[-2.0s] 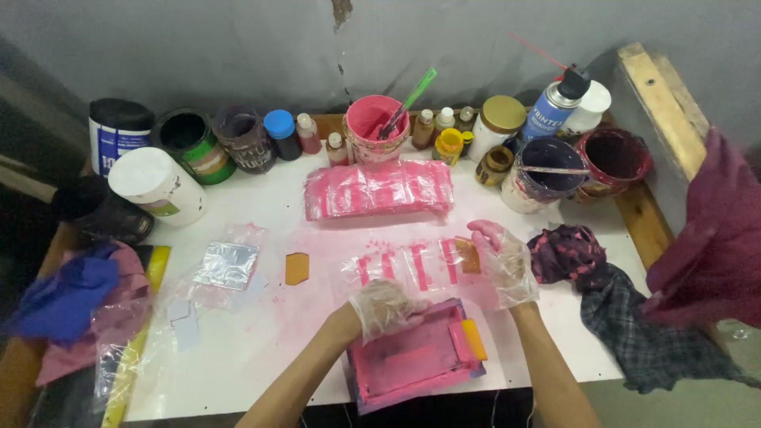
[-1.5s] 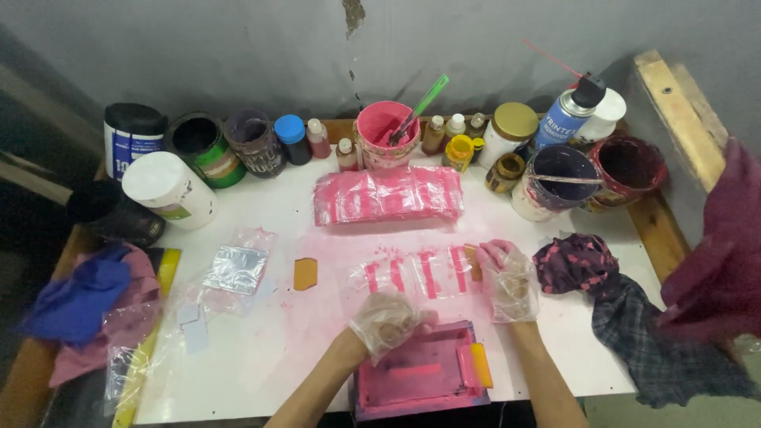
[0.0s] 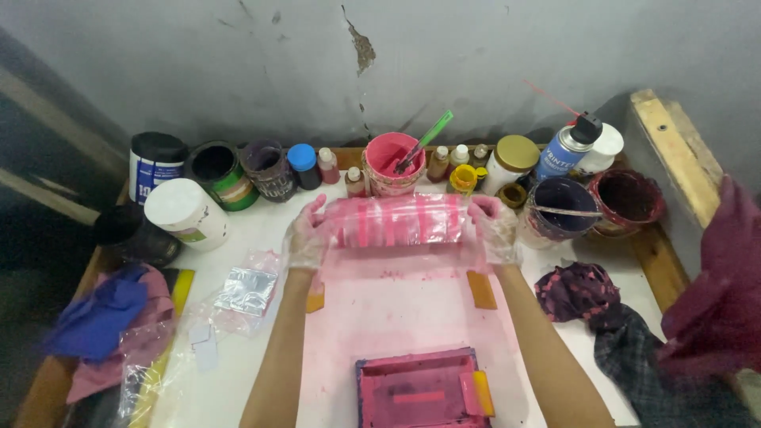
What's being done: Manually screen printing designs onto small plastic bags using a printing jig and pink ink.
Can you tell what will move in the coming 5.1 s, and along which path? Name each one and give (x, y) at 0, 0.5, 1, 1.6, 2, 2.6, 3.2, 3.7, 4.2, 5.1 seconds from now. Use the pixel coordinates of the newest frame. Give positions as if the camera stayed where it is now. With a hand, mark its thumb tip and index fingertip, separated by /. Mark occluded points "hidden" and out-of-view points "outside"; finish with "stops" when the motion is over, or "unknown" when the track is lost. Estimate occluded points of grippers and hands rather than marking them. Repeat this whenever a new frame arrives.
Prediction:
left hand: (340, 225)/(327, 195) (338, 212)/(326, 203) (351, 206)/(337, 193) (351, 210)/(338, 208) (322, 193)/(321, 199) (394, 225)/(391, 201) (509, 384)/(484, 316) (481, 317)/(465, 297) (414, 256)/(417, 264) (94, 419)/(145, 352)
right hand: (468, 210)/(470, 201) (460, 195)/(466, 196) (458, 203)/(464, 199) (456, 205)/(463, 201) (477, 196)/(477, 198) (428, 212)/(430, 198) (512, 267)/(493, 237) (530, 268)/(496, 257) (425, 239)/(434, 220) (245, 302)/(262, 273)

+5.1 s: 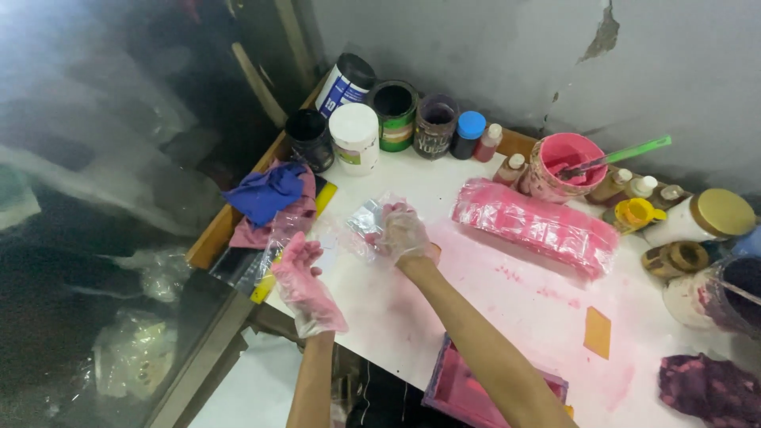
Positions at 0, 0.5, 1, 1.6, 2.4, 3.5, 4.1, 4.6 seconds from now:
clear plastic bag: hidden hidden hidden hidden hidden (377, 212) (369, 207) (364, 199)
stack of clear plastic bags: (370, 224) (383, 230) (386, 235) (380, 233) (382, 233) (381, 226) (377, 228) (372, 232)
left hand: (263, 268)/(301, 236) (277, 266)/(314, 243) (338, 235)/(351, 234) (344, 214)/(349, 206) (343, 218)/(347, 211) (361, 206)/(354, 185) (359, 203)/(347, 185) (351, 194)/(339, 175)
right hand: (367, 232)/(389, 214) (388, 223)/(392, 218) (394, 229)/(398, 223) (391, 238)/(394, 233) (384, 254)/(392, 232) (377, 208)/(378, 204) (377, 195)/(378, 197) (373, 179)/(372, 184)

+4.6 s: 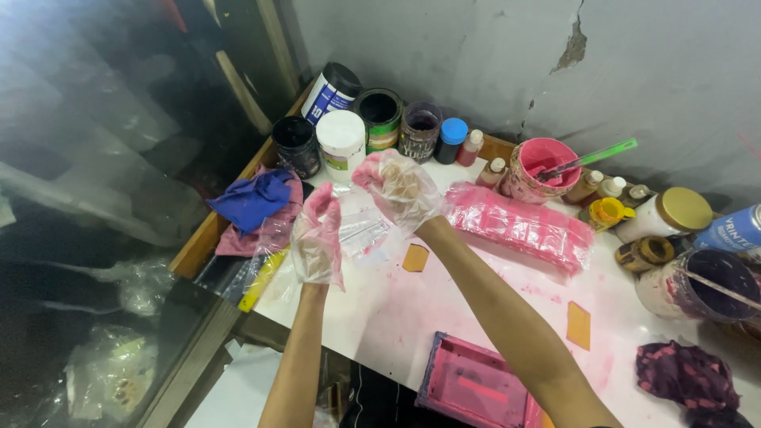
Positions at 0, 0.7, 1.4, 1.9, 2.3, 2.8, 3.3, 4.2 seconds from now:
clear plastic bag: (353, 202) (354, 180) (357, 163) (362, 163) (386, 197) (421, 229) (464, 263) (496, 303)
left hand: (340, 197)/(327, 179) (339, 205)/(345, 215) (336, 226)/(319, 204) (367, 200)/(342, 171) (362, 211)/(366, 222) (417, 227)/(432, 228) (421, 215)/(416, 207) (433, 280)/(430, 265)
right hand: (361, 182)/(361, 187) (377, 162)/(369, 155) (402, 128)/(392, 133) (405, 140)/(396, 139) (430, 196)/(425, 190) (441, 252)/(441, 258) (503, 298)/(503, 296) (569, 316)/(570, 311)

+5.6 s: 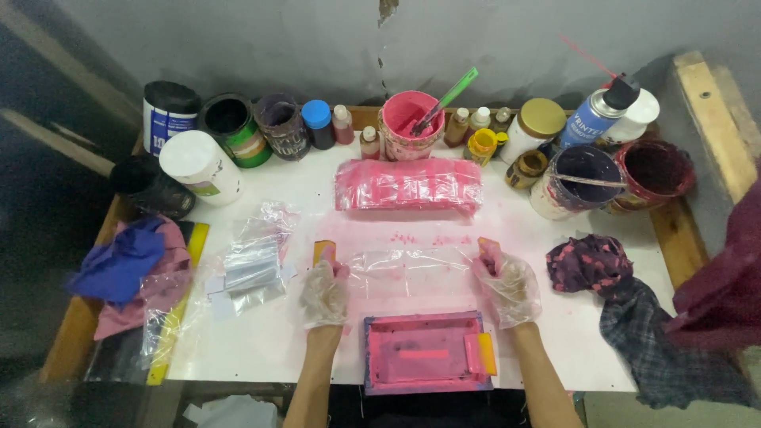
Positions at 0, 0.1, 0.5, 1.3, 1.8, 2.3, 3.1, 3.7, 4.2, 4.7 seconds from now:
left hand: (345, 267)/(333, 250) (344, 261)/(337, 246) (339, 260)/(339, 260) (350, 266)/(340, 241) (352, 264)/(351, 246) (347, 266)/(343, 243) (345, 266)/(336, 249) (459, 282)/(443, 269) (485, 293)/(483, 274) (469, 238)/(466, 212)
right hand: (480, 261)/(482, 244) (481, 261)/(482, 244) (482, 262)/(483, 246) (471, 255)/(481, 238) (485, 266)/(491, 241) (479, 266)/(485, 249) (479, 262)/(491, 243) (519, 208)/(517, 201) (537, 213)/(519, 190) (490, 244)/(465, 245)

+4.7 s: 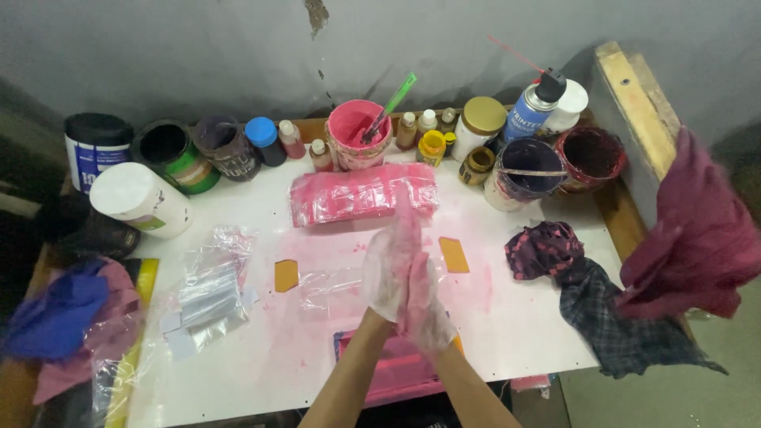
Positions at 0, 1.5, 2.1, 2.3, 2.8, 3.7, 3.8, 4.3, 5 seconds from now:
pink-stained screen printing frame: (397, 365) (419, 348) (465, 244) (483, 241) (418, 293) (424, 286) stops
small orange squeegee: (458, 346) (451, 285) (509, 193) (525, 189) (434, 249) (433, 241) (432, 241) (430, 242) (409, 247)
left hand: (422, 243)/(417, 216) (410, 309)/(407, 311) (441, 210)/(423, 220) (460, 199)/(446, 210) (397, 265)/(383, 265) (400, 256)/(387, 264) (403, 258)/(387, 262) (404, 301)/(394, 246) (407, 324)/(392, 251)
right hand: (443, 246)/(420, 249) (457, 283)/(460, 293) (508, 195)/(525, 186) (523, 190)/(537, 181) (428, 245)/(433, 240) (437, 240)/(444, 237) (436, 241)/(444, 237) (433, 241)/(439, 235) (413, 253)/(410, 243)

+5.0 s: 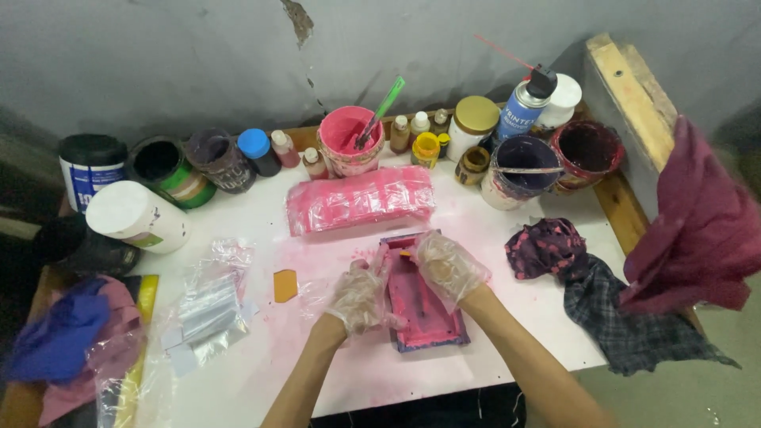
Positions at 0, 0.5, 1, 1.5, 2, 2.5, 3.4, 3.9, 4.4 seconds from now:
small orange squeegee: (407, 253) (420, 310) (408, 256) (425, 320) (406, 246) (425, 318) (412, 278) (423, 263) (418, 285)
right hand: (409, 260)/(406, 249) (431, 316)/(425, 306) (409, 266)/(403, 257) (442, 329)/(436, 318) (411, 258)/(405, 247) (440, 306)/(435, 302) (423, 288)/(418, 279) (424, 274)/(422, 264) (423, 305)/(420, 294)

